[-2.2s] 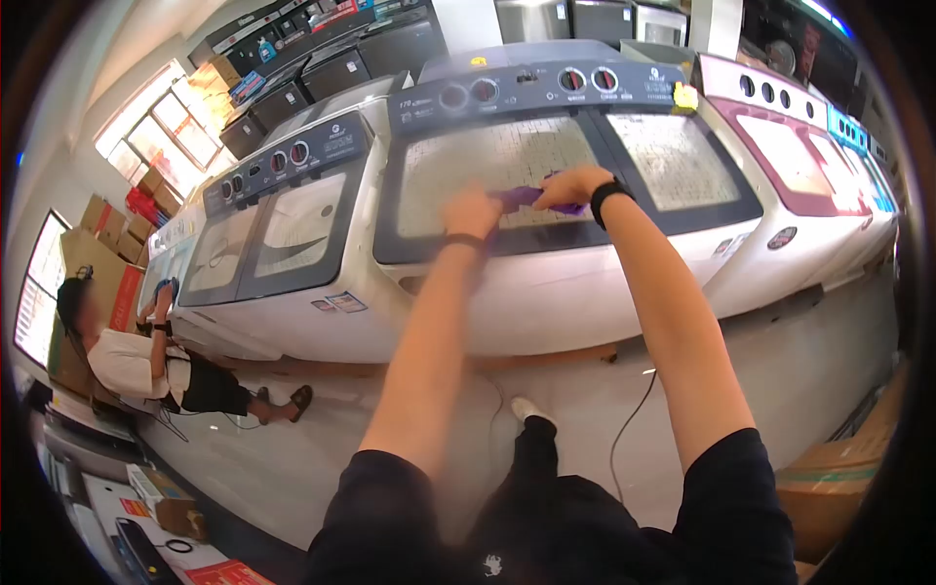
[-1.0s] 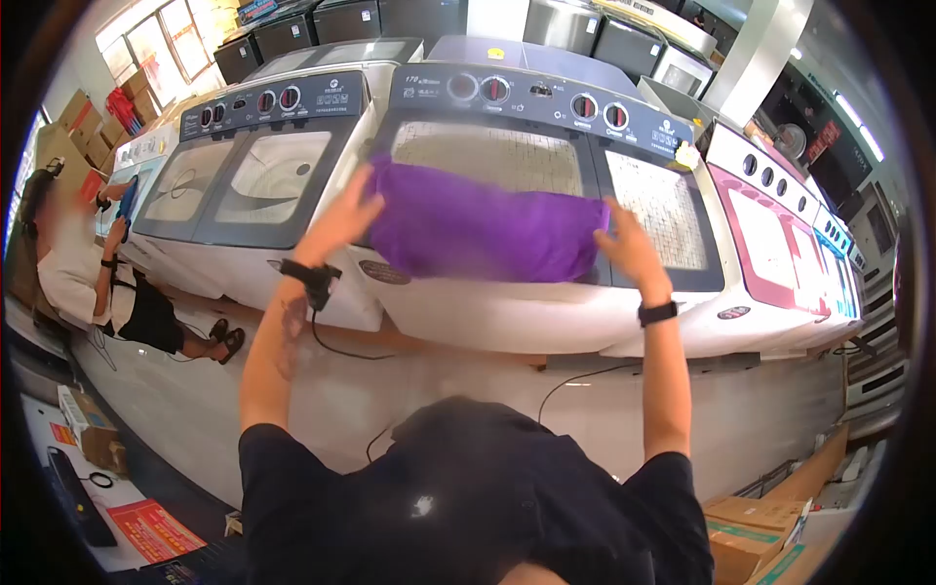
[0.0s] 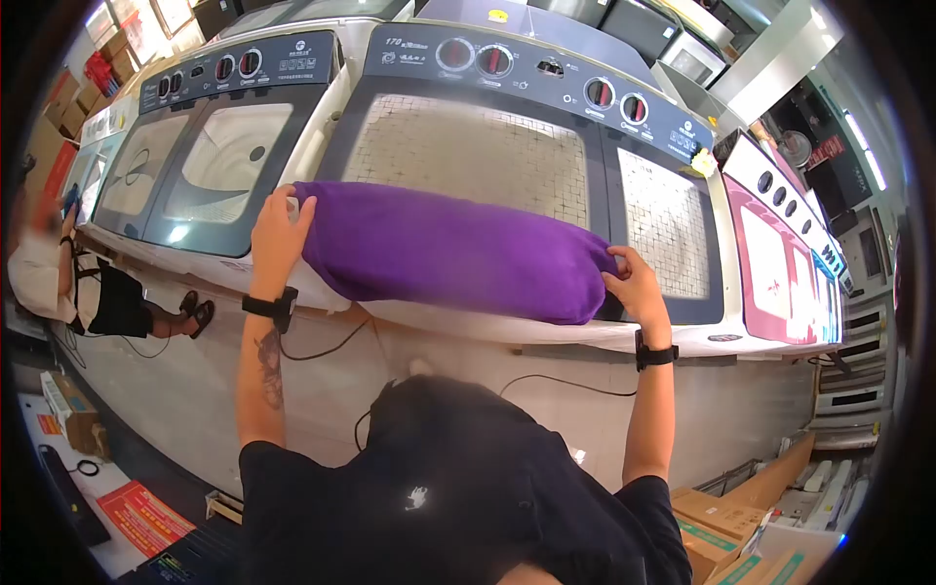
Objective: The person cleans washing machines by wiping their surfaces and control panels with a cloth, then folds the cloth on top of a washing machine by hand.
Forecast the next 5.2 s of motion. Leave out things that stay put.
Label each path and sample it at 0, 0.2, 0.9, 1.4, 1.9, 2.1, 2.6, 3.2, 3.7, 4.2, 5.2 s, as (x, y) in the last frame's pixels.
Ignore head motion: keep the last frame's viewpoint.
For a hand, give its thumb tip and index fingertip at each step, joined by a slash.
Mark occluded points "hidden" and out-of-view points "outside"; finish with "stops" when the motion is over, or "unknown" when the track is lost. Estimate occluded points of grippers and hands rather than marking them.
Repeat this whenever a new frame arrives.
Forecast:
purple cloth: (456, 252) (451, 251) (484, 303) (495, 264) (462, 265) (463, 270) (477, 285) (488, 267) (482, 270) (468, 270) (471, 270)
left hand: (310, 202)/(293, 184) (298, 193)/(288, 172) (290, 227)/(301, 214) (369, 212)/(380, 176) (393, 270)/(398, 236) (390, 267)/(394, 232) (386, 244)/(380, 213) (364, 240)/(349, 214) (363, 249)/(347, 217) (362, 251)/(346, 219) (377, 228)/(346, 190)
right hand: (605, 277)/(608, 250) (612, 264)/(615, 232) (653, 344)/(653, 316) (630, 355)/(642, 326) (582, 315)/(581, 299) (583, 327)/(586, 305) (606, 337)/(615, 328) (605, 286)/(613, 261) (585, 304)/(612, 272) (585, 302)/(606, 269) (584, 285)/(604, 247)

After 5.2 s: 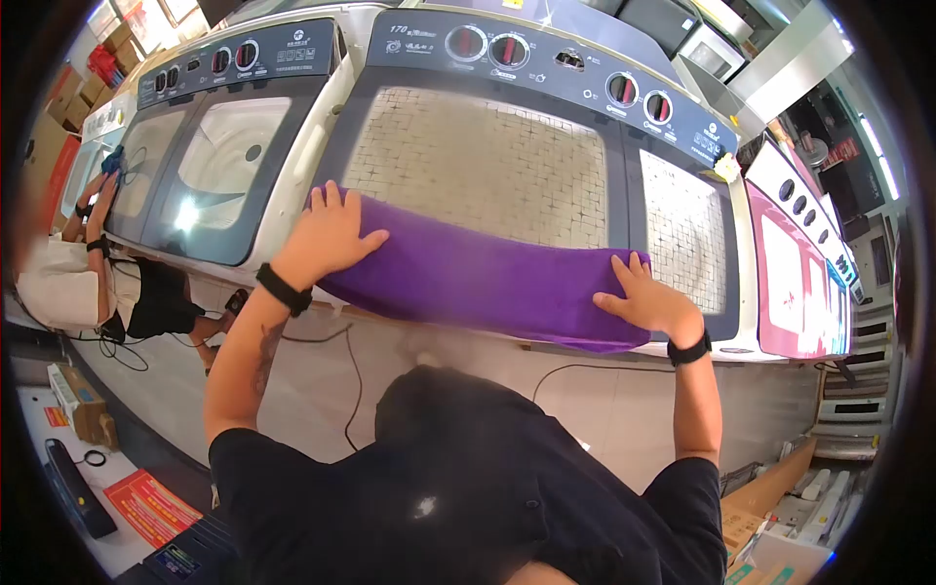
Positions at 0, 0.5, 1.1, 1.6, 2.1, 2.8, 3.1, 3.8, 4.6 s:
purple cloth: (480, 284) (483, 231) (496, 169) (496, 164) (500, 160) (490, 268) (482, 313) (481, 261) (501, 161)
left hand: (380, 236)/(347, 193) (414, 155)/(369, 122) (436, 99)/(385, 75) (440, 94)/(388, 67) (444, 95)/(393, 69) (395, 251)/(351, 202) (385, 259)/(347, 213) (415, 199)/(351, 165) (445, 78)/(389, 64)
right hand: (598, 302)/(621, 260) (590, 223)/(620, 182) (578, 145)/(619, 126) (574, 135)/(610, 133) (577, 155)/(609, 129) (568, 306)/(617, 259) (572, 351)/(616, 302) (576, 254)/(619, 233) (568, 121)/(613, 118)

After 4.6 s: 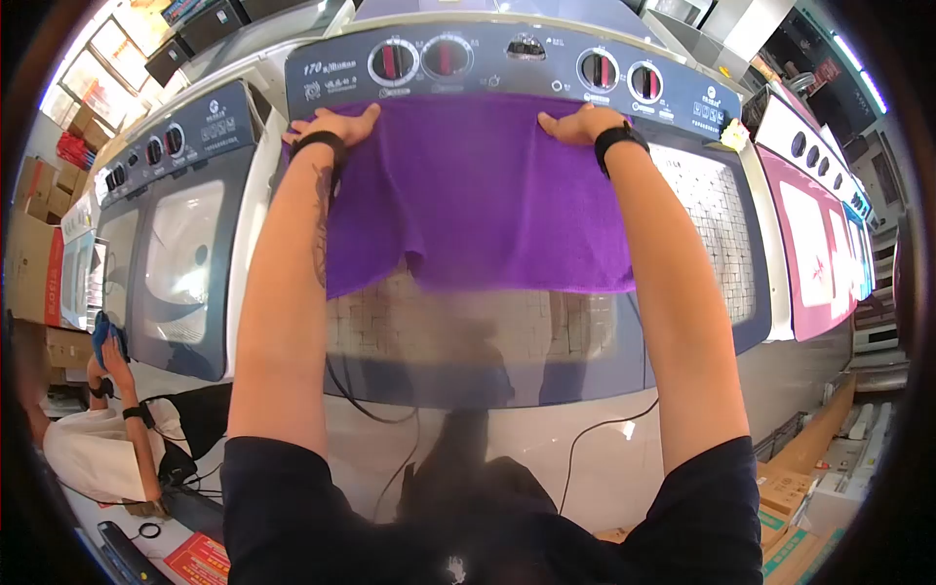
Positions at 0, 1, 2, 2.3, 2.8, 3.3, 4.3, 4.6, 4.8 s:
purple cloth: (471, 193) (492, 304) (461, 172) (469, 144) (474, 288) (516, 280) (479, 106) (476, 154) (487, 227)
left hand: (381, 111)/(316, 110) (370, 327)/(333, 278) (390, 162)/(322, 136) (386, 142)/(336, 109) (331, 326)/(305, 237) (483, 332)/(391, 256) (441, 128)/(367, 107) (437, 184)/(355, 161) (429, 250)/(346, 232)
right hand: (541, 124)/(594, 106) (573, 390)/(633, 312) (546, 172)/(587, 149) (544, 157)/(565, 126) (585, 355)/(641, 269) (543, 325)/(621, 280) (527, 131)/(592, 110) (534, 207)/(598, 160) (535, 290)/(608, 233)

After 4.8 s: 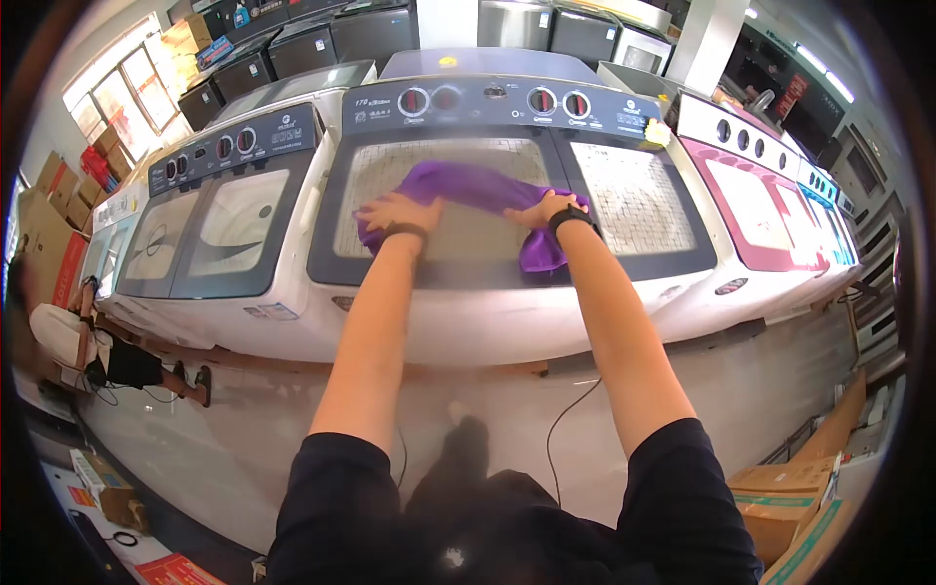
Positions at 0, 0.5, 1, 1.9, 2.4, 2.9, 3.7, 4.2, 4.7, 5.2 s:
purple cloth: (471, 184) (471, 227) (468, 205) (458, 140) (467, 150) (461, 238) (460, 162) (446, 130) (450, 129) (458, 190)
left hand: (435, 202)/(381, 194) (438, 249)/(382, 230) (430, 224)/(393, 204) (424, 154)/(379, 132) (435, 171)/(401, 144) (431, 258)/(379, 230) (435, 164)/(400, 166) (426, 126)/(394, 136) (427, 136)/(394, 144) (433, 212)/(394, 201)
right hand: (504, 218)/(552, 190) (513, 260)/(563, 234) (512, 231)/(544, 207) (496, 156)/(521, 146) (504, 186)/(535, 151) (514, 266)/(557, 223) (504, 168)/(523, 173) (495, 142)/(502, 142) (492, 138)/(508, 147) (519, 200)/(531, 199)

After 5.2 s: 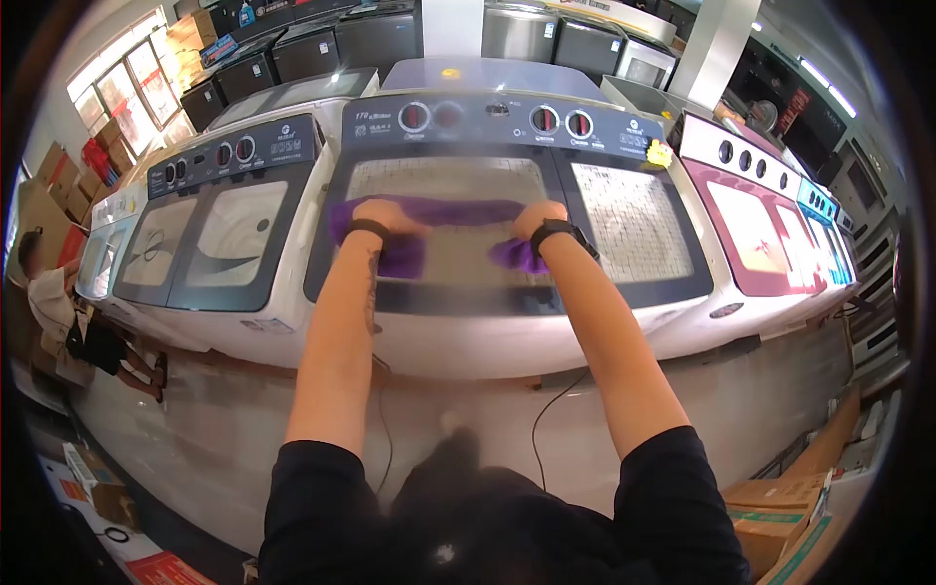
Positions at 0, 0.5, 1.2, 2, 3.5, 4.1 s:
purple cloth: (456, 212) (460, 251) (457, 189) (467, 160) (456, 197) (453, 160)
left hand: (430, 235)/(392, 221) (442, 270)/(410, 258) (459, 173)/(429, 169) (461, 144)/(424, 147) (435, 197)/(417, 201) (440, 148)/(430, 155)
right hand: (518, 223)/(530, 222) (502, 270)/(528, 268) (500, 175)/(502, 180) (499, 142)/(503, 147) (495, 216)/(499, 220) (477, 153)/(479, 156)

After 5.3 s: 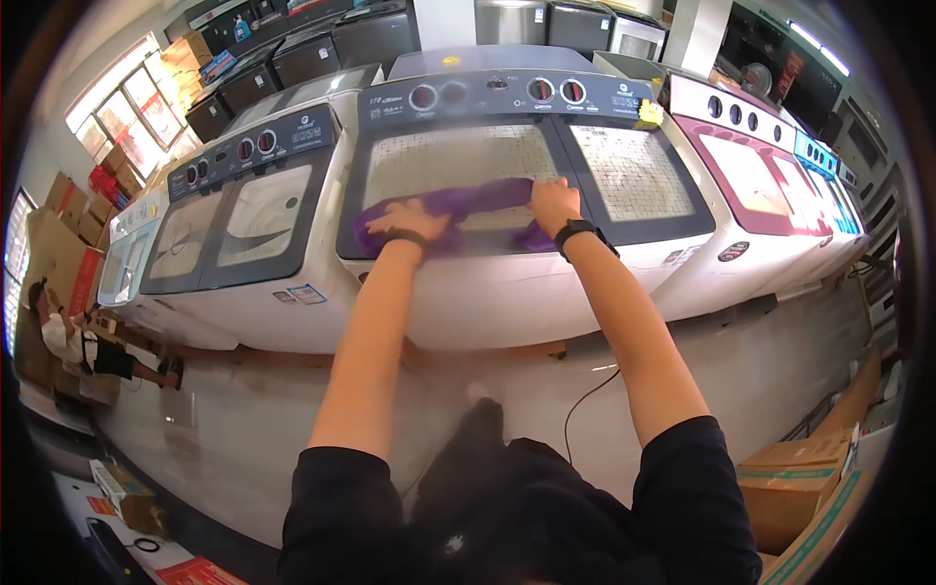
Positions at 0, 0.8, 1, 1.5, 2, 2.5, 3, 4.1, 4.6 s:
purple cloth: (468, 202) (468, 169) (468, 163) (460, 159) (456, 161) (462, 164) (456, 149) (478, 190) (465, 149)
right hand: (537, 199)/(540, 196) (517, 153)/(527, 140) (527, 151)/(525, 130) (548, 118)/(541, 107) (536, 120)/(544, 108) (492, 139)/(513, 118) (492, 115)/(512, 112) (488, 203)/(514, 190) (463, 153)/(494, 132)

